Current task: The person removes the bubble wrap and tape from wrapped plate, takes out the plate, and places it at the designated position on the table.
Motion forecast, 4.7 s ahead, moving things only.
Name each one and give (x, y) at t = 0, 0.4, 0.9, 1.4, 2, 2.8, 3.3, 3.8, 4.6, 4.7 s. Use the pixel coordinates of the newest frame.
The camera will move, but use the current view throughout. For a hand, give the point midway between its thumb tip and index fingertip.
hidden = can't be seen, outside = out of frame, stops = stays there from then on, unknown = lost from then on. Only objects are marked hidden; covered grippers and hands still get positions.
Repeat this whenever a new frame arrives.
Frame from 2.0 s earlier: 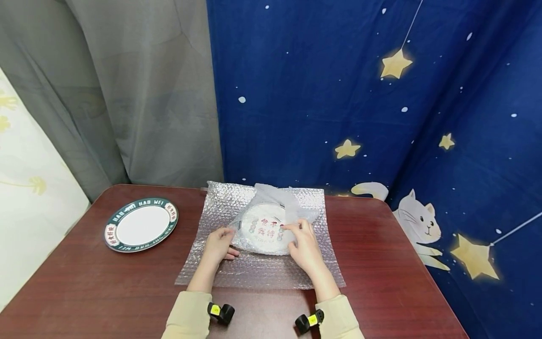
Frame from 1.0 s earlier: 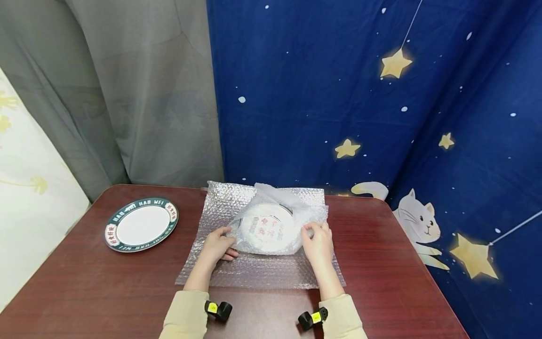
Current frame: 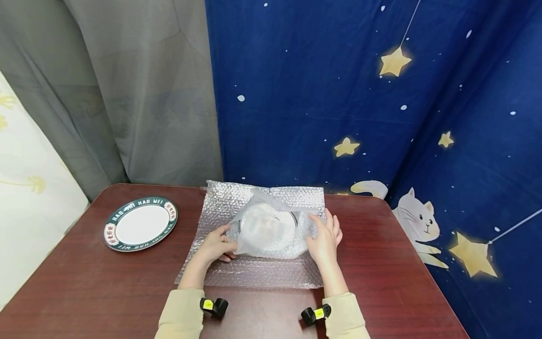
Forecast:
clear bubble wrap sheet: (272, 227) (270, 228) (272, 231) (274, 242) (275, 250) (274, 249) (275, 248) (275, 242) (276, 238) (276, 238)
left hand: (228, 236) (228, 239) (228, 241) (227, 244) (226, 243) (230, 239) (228, 236) (227, 227) (229, 221) (229, 221)
right hand: (305, 228) (300, 233) (307, 232) (308, 243) (304, 239) (304, 234) (302, 230) (301, 224) stops

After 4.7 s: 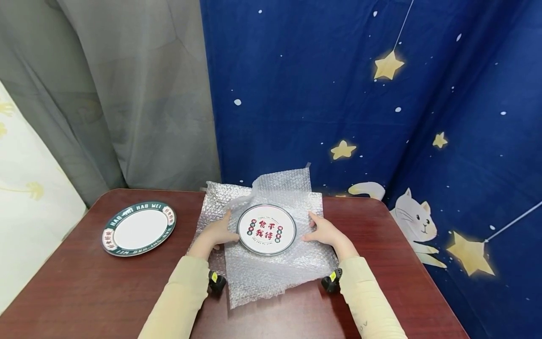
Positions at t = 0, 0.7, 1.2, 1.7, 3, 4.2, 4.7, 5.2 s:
left hand: (228, 224) (227, 226) (227, 221) (226, 218) (227, 225) (226, 228) (231, 232) (238, 236)
right hand: (302, 226) (302, 229) (302, 230) (302, 230) (302, 241) (302, 249) (301, 251) unknown

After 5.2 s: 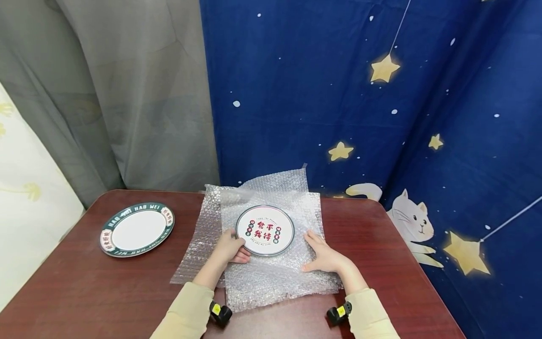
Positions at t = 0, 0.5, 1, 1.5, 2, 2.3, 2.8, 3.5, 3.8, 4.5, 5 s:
white plate with red Chinese characters: (265, 231) (265, 231) (264, 232) (264, 233) (262, 233) (259, 228) (250, 224) (230, 216) (221, 213) (196, 210) (175, 210)
left hand: (236, 237) (236, 238) (237, 238) (233, 238) (232, 237) (229, 235) (218, 230) (198, 225) (189, 224) (164, 224) (146, 228)

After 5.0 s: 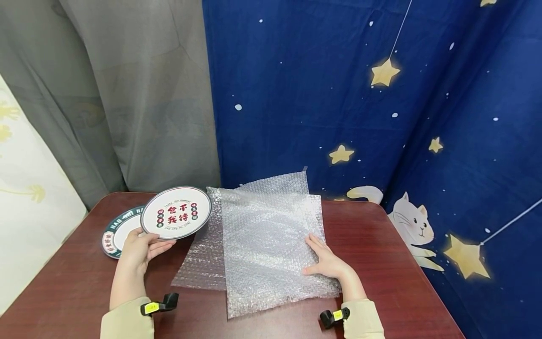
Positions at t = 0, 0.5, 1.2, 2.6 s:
white plate with red Chinese characters: (176, 213) (159, 216) (142, 226) (137, 230)
left hand: (148, 230) (130, 237) (115, 246) (104, 255)

